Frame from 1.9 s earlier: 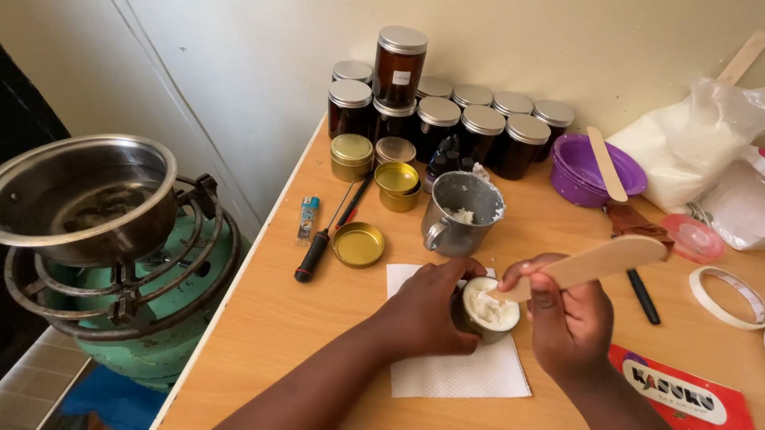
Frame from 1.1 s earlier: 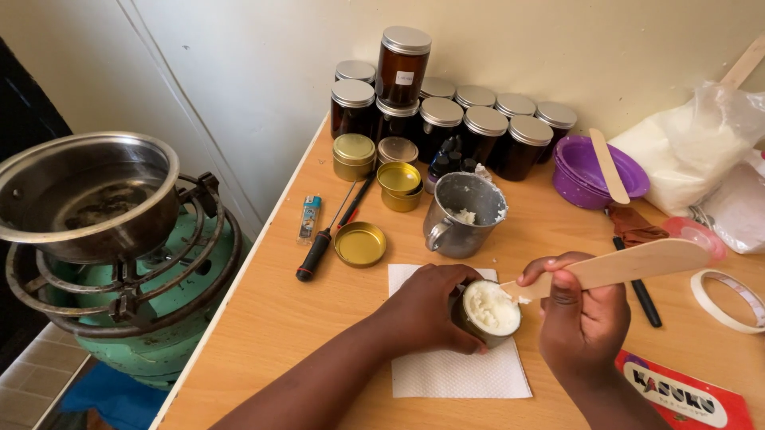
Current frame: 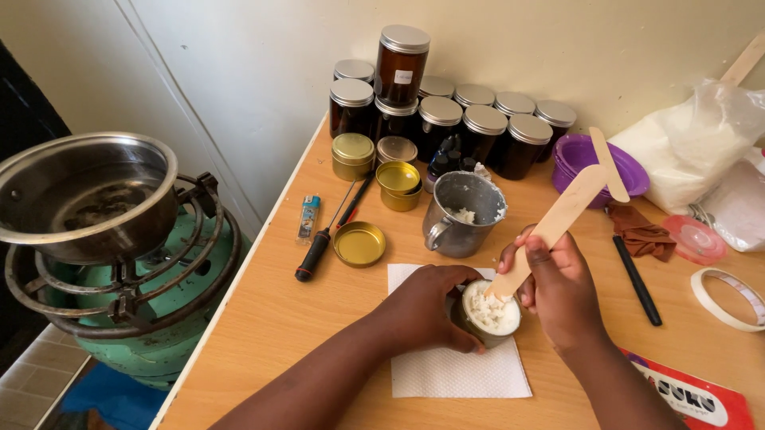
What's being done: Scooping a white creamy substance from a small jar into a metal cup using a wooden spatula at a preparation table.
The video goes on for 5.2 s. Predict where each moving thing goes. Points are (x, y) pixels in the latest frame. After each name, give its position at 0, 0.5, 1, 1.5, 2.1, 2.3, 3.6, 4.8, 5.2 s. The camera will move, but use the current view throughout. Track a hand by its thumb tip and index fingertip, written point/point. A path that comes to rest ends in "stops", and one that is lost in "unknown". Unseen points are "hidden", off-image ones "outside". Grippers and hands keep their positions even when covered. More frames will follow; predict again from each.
wooden spatula: (550, 232) (592, 246) (635, 281) (609, 269) (567, 251) (557, 237) (605, 276) (535, 238) (593, 233)
left hand: (479, 355)/(483, 287) (471, 348)/(487, 259) (488, 360)/(483, 285) (486, 360)/(486, 282) (482, 359)/(486, 283) (482, 360)/(486, 288) (488, 370)/(483, 276) (483, 362)/(486, 294) (493, 349)/(482, 276)
right hand: (535, 236)/(521, 246) (557, 256)/(546, 258) (581, 276)/(571, 271) (560, 273)/(553, 268) (534, 262)/(523, 263) (531, 247)/(520, 255) (558, 281)/(545, 275) (523, 238)/(509, 246) (565, 241)/(552, 240)

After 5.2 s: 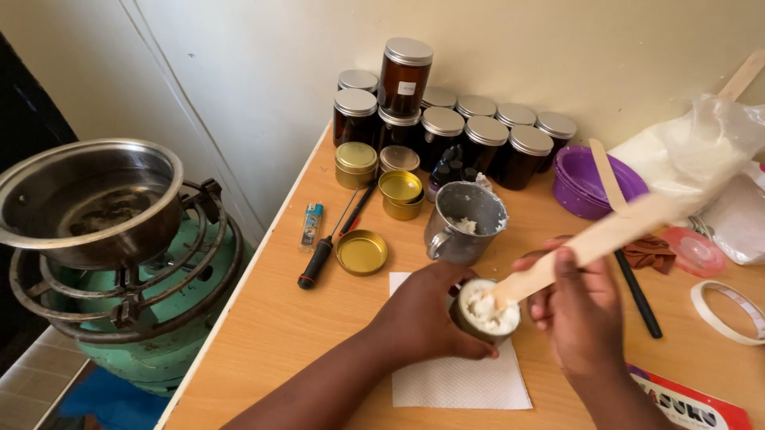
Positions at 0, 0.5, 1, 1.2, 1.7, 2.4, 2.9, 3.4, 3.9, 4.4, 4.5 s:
wooden spatula: (592, 245) (589, 287) (575, 269) (558, 275) (547, 279) (577, 271) (586, 255) (566, 249) (536, 257) (554, 264) (573, 266)
small jar of white cream: (485, 312) (471, 297) (465, 294) (458, 288) (458, 278) (466, 279) (469, 277) (489, 326) stops
left hand: (492, 359)/(482, 286) (483, 338)/(461, 271) (465, 327)/(443, 283) (457, 319)/(434, 277) (467, 307)/(436, 266) (487, 314)/(448, 263) (491, 311)/(449, 260) (498, 388)/(475, 314) (464, 262)/(439, 235) (451, 252)/(415, 274) (450, 252)/(413, 273)
right hand: (564, 253)/(551, 252) (544, 284)/(532, 274) (543, 268)/(529, 276) (538, 269)/(523, 273) (537, 270)/(517, 269) (569, 259)/(551, 259) (582, 242)/(564, 242) (559, 241)/(545, 222) (528, 253)/(519, 248) (541, 264)/(534, 258) (563, 264)/(550, 259)

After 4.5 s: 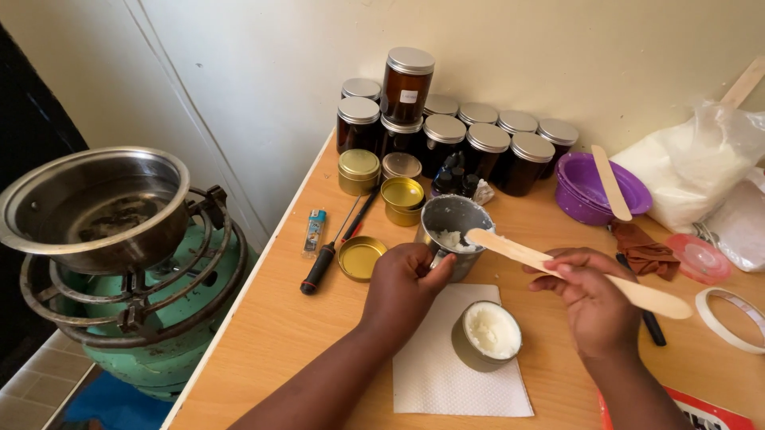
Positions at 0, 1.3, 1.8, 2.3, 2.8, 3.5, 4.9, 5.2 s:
wooden spatula: (574, 274) (626, 251) (607, 277) (587, 291) (562, 261) (601, 273) (617, 263) (614, 278)
metal cup with handle: (454, 236) (455, 235) (469, 236) (471, 238) (465, 235) (461, 237) (466, 229) (466, 229)
left hand: (450, 259)/(413, 280) (461, 262)/(456, 288) (473, 274)/(454, 298) (475, 277)/(455, 300) (462, 264)/(450, 290) (455, 256)/(443, 288) (474, 367)/(484, 284) (476, 372)/(479, 284)
right hand: (564, 271)/(550, 266) (614, 239)/(612, 229) (585, 262)/(574, 247) (565, 273)/(559, 259) (554, 261)/(540, 241) (601, 268)/(582, 263) (657, 242)/(632, 255) (629, 265)/(612, 259)

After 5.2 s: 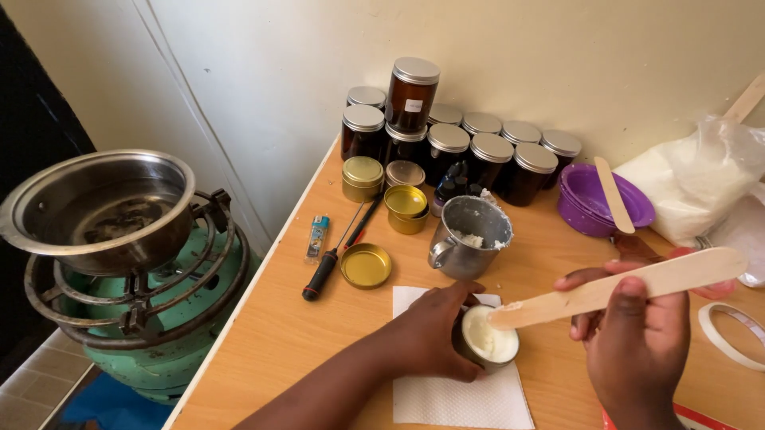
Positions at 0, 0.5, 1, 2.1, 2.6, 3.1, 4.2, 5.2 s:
wooden spatula: (618, 289) (600, 318) (565, 300) (553, 296) (617, 311) (595, 345) (561, 283) (629, 315)
left hand: (479, 381)/(482, 292) (471, 386)/(490, 314) (474, 386)/(492, 318) (474, 386)/(492, 324) (480, 396)/(494, 301) (483, 396)/(497, 332) (485, 396)/(493, 332) (473, 381)/(489, 315)
right hand: (633, 276)/(616, 271) (591, 311)/(576, 304) (558, 292)/(545, 291) (575, 271)/(557, 279) (615, 305)/(605, 300) (582, 334)/(570, 327) (571, 262)/(552, 270) (628, 308)/(611, 300)

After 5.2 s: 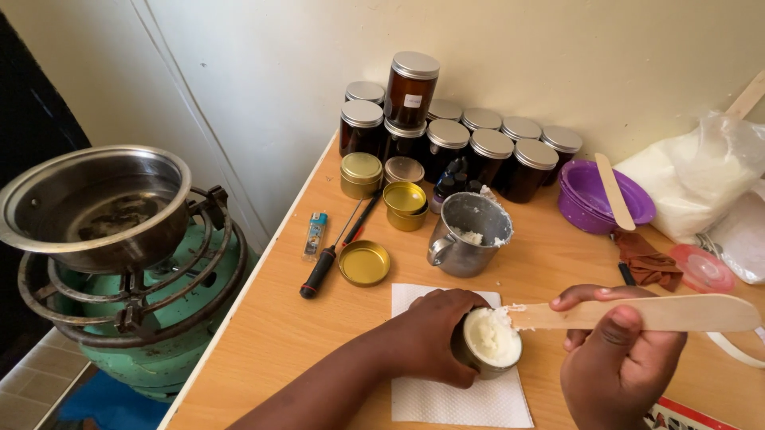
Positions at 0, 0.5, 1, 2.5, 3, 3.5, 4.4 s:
wooden spatula: (630, 314) (630, 311) (614, 325) (582, 317) (563, 292) (547, 274) (562, 291)
left hand: (473, 380)/(488, 313) (483, 401)/(485, 307) (482, 394)/(492, 317) (480, 393)/(484, 338) (478, 391)/(491, 316) (478, 391)/(493, 321) (485, 388)/(485, 327)
right hand: (630, 306)/(612, 299) (637, 308)/(621, 298) (607, 321)/(592, 310) (572, 313)/(553, 307) (556, 284)/(543, 287) (560, 253)/(539, 265) (584, 267)/(572, 275)

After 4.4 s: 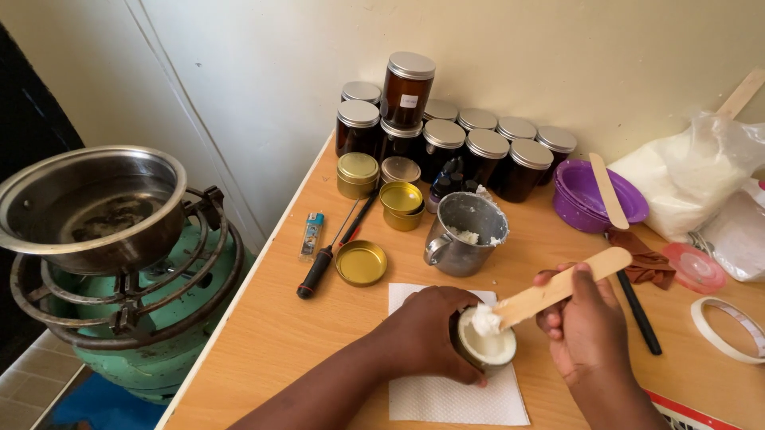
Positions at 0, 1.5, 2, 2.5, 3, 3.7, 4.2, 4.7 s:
wooden spatula: (557, 290) (544, 255) (568, 261) (607, 266) (627, 257) (623, 279) (622, 292) (593, 272)
left hand: (482, 387)/(481, 327) (454, 267)/(439, 261) (445, 262)/(400, 280) (443, 260)/(409, 283) (447, 257)/(444, 274) (460, 268)/(429, 290) stops
right hand: (579, 267)/(567, 275) (556, 265)/(561, 247) (581, 271)/(590, 260) (625, 263)/(629, 263) (656, 251)/(613, 244) (622, 262)/(589, 254) (629, 274)/(595, 265) (605, 268)/(575, 255)

